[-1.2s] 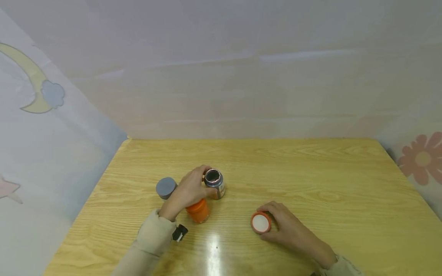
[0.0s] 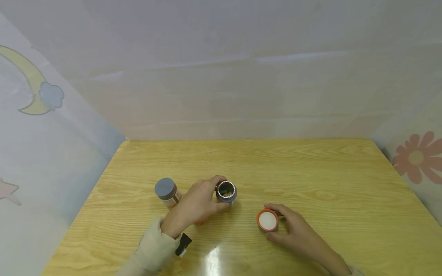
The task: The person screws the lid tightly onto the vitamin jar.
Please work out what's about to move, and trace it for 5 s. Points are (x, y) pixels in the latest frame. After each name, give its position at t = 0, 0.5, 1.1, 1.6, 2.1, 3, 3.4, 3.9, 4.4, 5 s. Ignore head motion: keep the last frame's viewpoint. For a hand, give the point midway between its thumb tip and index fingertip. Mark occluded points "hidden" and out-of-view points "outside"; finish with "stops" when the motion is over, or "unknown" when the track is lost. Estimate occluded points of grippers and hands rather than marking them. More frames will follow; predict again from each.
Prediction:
gray vitamin jar: (227, 193) (236, 211) (235, 229) (237, 235) (237, 237) (242, 241) (244, 241) (246, 241) (243, 243) (245, 246)
gray lid with orange interior: (267, 220) (270, 222) (275, 225) (284, 229) (285, 228) (275, 231) (270, 232) (264, 233) (256, 234) (249, 237)
left hand: (232, 195) (242, 213) (241, 231) (242, 238) (242, 243) (248, 246) (250, 246) (252, 246) stops
right hand: (269, 223) (272, 224) (277, 229) (284, 231) (285, 231) (278, 234) (272, 235) (267, 235) (260, 237) (250, 240)

